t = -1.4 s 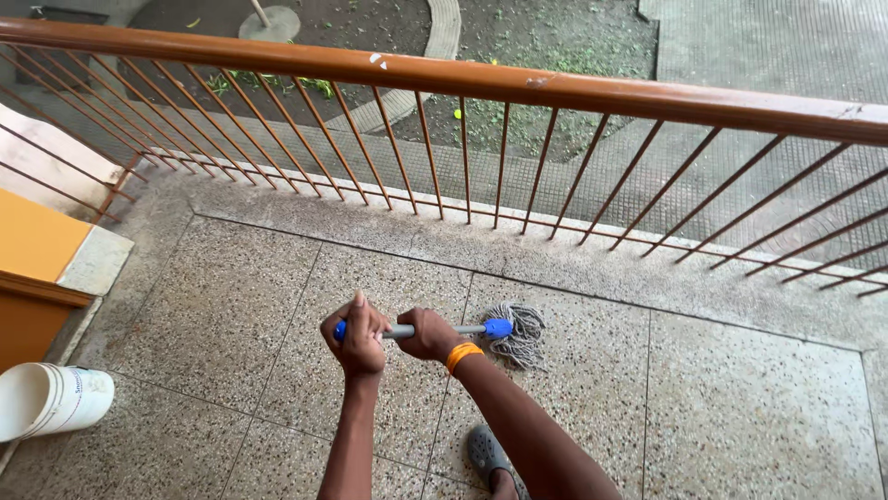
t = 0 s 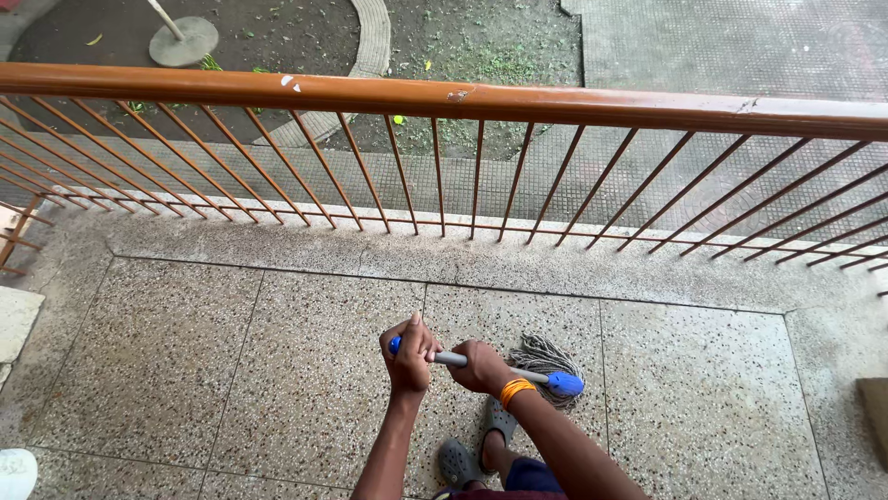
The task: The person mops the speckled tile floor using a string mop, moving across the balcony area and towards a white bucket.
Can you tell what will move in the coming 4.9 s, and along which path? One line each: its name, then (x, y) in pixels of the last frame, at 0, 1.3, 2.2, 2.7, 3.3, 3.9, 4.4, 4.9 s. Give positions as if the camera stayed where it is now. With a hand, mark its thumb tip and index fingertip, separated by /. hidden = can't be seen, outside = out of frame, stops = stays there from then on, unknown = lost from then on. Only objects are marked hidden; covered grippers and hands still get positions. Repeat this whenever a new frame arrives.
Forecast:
string mop with grey and blue handle: (516, 372) (457, 330) (481, 314) (515, 322) (531, 365) (490, 341) (464, 280) (464, 293)
left hand: (412, 314)/(420, 351) (420, 358)/(434, 396) (379, 309)/(396, 343) (408, 303)/(421, 338) (407, 328)/(418, 356) (351, 286)/(363, 324) (436, 268)/(448, 296) (373, 286)/(386, 323)
right hand: (447, 363)/(450, 368) (396, 375)/(407, 362) (409, 346)/(415, 351) (443, 340)/(450, 345) (461, 368)/(471, 370) (413, 339)/(418, 349) (412, 309)/(418, 306) (400, 321)/(407, 323)

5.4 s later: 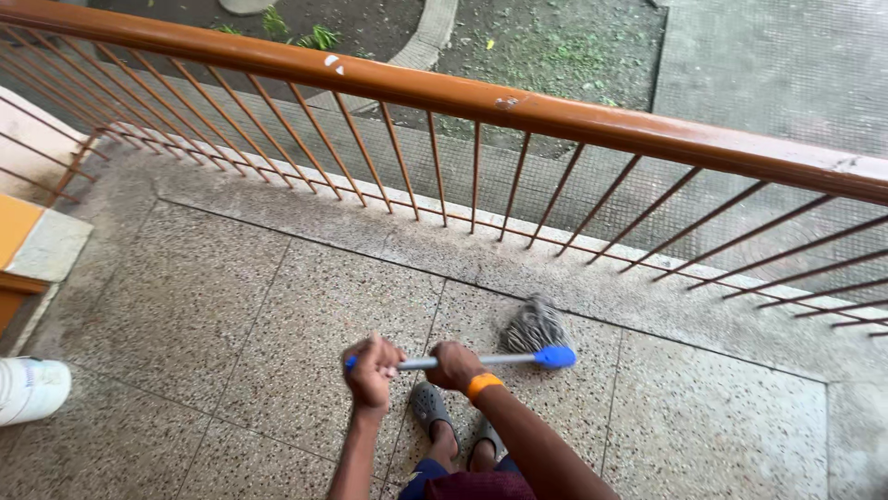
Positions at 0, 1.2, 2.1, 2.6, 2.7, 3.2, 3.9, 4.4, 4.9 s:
string mop with grey and blue handle: (493, 360) (431, 288) (464, 259) (476, 256) (473, 254) (435, 246) (451, 263) (503, 289) (414, 227)
left hand: (368, 335)/(377, 368) (370, 311)/(378, 347) (399, 244)/(405, 276) (390, 228)/(398, 263) (383, 220)/(390, 254) (320, 211)/(325, 241) (338, 228)/(348, 251) (407, 243)/(418, 270) (255, 154)/(272, 195)
right hand: (430, 366)/(433, 366) (379, 307)/(399, 309) (413, 280)/(416, 282) (419, 276)/(425, 276) (415, 270)/(421, 271) (382, 266)/(388, 269) (402, 278)/(410, 278) (460, 300)/(464, 303) (354, 233)/(365, 239)

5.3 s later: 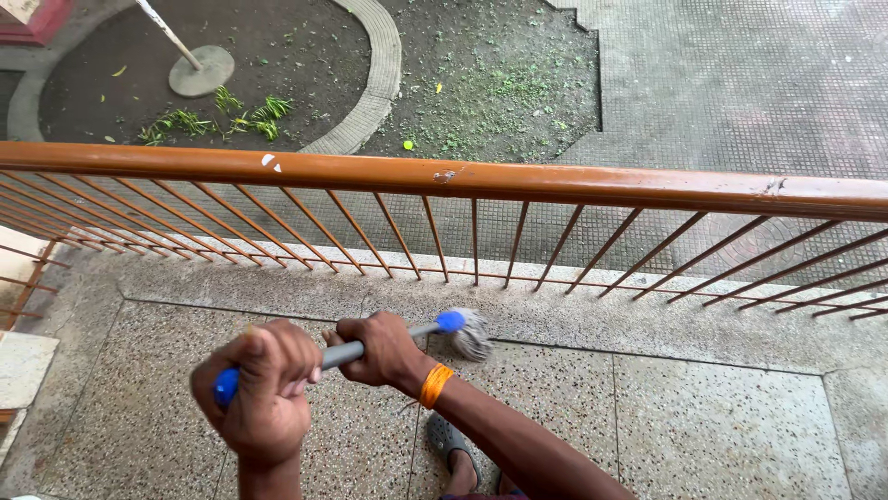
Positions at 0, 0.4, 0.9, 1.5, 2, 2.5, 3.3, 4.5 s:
string mop with grey and blue handle: (419, 331) (421, 302) (475, 335) (486, 339) (520, 356) (552, 391) (500, 318) (566, 367)
left hand: (252, 339)/(287, 382) (386, 322)/(390, 350) (366, 337)/(385, 372) (377, 328)/(395, 364) (405, 327)/(424, 359) (421, 349)/(442, 380) (518, 360)/(503, 397) (479, 342)/(490, 380)
right hand: (328, 343)/(354, 354) (370, 338)/(383, 330) (415, 362)/(413, 358) (426, 358)/(426, 359) (455, 362)/(459, 364) (482, 389)/(487, 394) (435, 330)/(465, 344) (498, 372)/(498, 369)

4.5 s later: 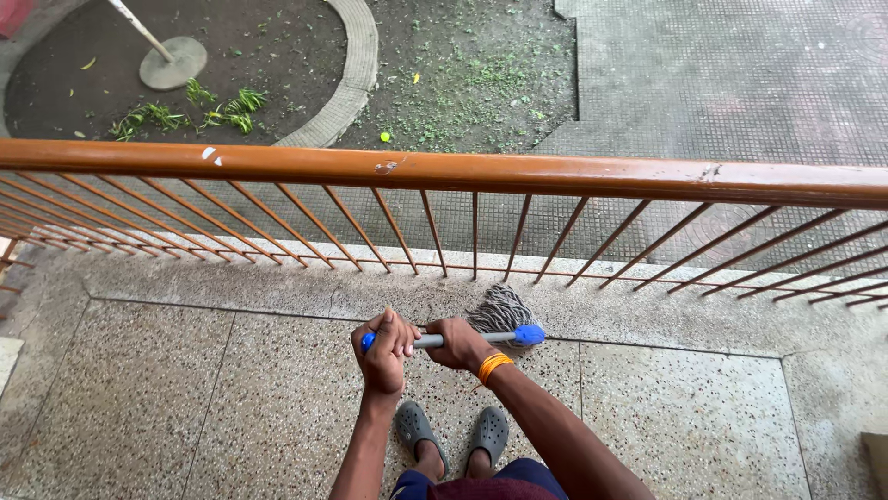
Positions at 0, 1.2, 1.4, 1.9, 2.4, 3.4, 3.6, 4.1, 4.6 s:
string mop with grey and blue handle: (486, 337) (451, 274) (450, 239) (458, 212) (503, 186) (551, 282) (551, 279) (536, 211) (520, 243)
left hand: (385, 311)/(397, 348) (328, 185)/(337, 226) (379, 186)/(387, 219) (425, 157)/(429, 177) (476, 99)/(467, 132) (480, 172)/(470, 202) (466, 157)/(458, 188) (482, 161)/(480, 192) (447, 179)/(440, 213)
right hand: (430, 347)/(431, 344) (400, 271)/(406, 274) (407, 260)/(421, 252) (426, 204)/(430, 207) (459, 172)/(466, 172) (492, 255)/(493, 260) (485, 249)/(486, 256) (476, 226)/(483, 222) (463, 246)/(467, 247)

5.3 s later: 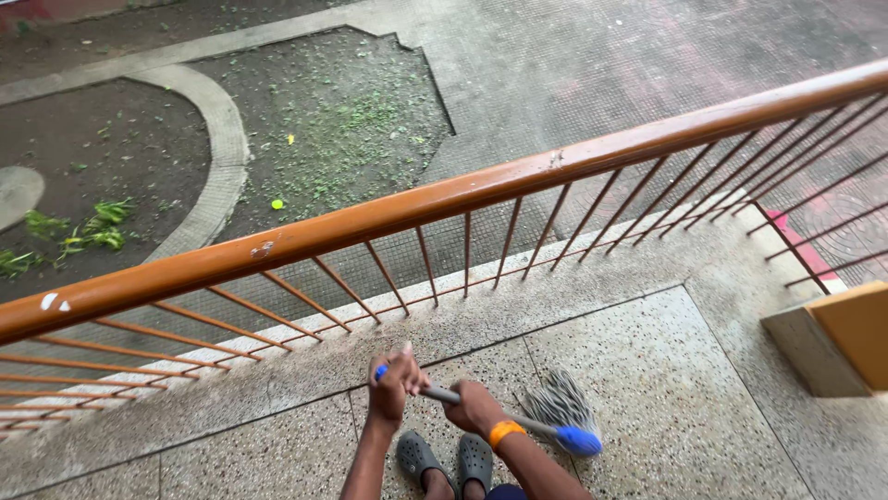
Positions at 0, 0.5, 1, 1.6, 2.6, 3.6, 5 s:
string mop with grey and blue handle: (516, 421) (527, 382) (454, 237) (465, 204) (468, 227) (428, 213) (473, 289)
left hand: (405, 347)/(404, 378) (408, 300)/(406, 333) (434, 210)/(439, 249) (378, 172)/(381, 212) (342, 210)/(354, 235) (266, 156)/(293, 218) (368, 259)/(375, 296)
right hand: (447, 401)/(449, 404) (452, 359)/(453, 360) (419, 239)/(429, 229) (401, 210)/(410, 214) (412, 250)/(413, 247) (346, 249)/(359, 246) (415, 313)/(417, 312)

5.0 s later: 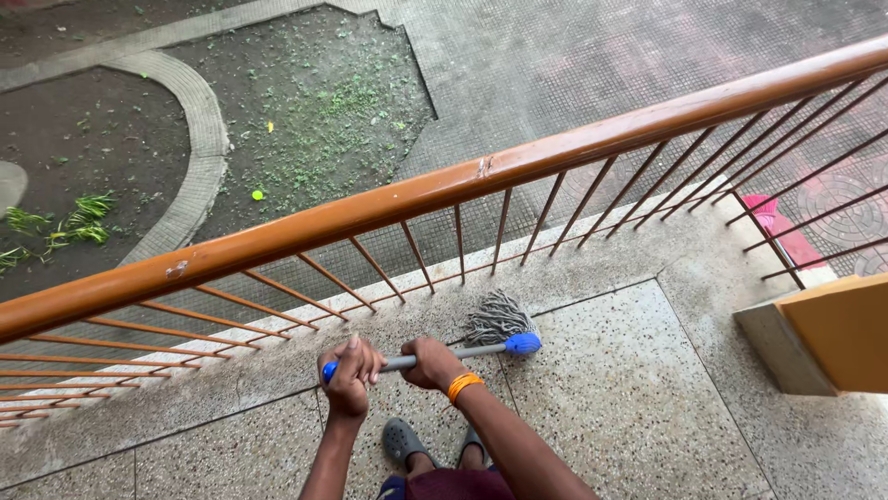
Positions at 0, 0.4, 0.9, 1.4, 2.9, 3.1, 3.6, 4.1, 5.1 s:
string mop with grey and blue handle: (465, 353) (485, 359) (502, 395) (427, 417) (500, 178) (527, 166) (584, 187) (568, 67) (542, 30)
left hand: (349, 336)/(357, 375) (371, 316)/(374, 355) (346, 303)/(354, 341) (211, 390)/(238, 451) (405, 134)/(408, 168) (440, 92)/(438, 122) (491, 89)/(483, 109) outside outside/(544, 6)
right hand: (405, 369)/(407, 367) (420, 355)/(422, 356) (413, 367)/(417, 368) (334, 433)/(344, 436) (441, 198)/(443, 199) (462, 174)/(464, 176) (501, 179)/(506, 185) (472, 92)/(480, 105) (518, 78)/(508, 67)

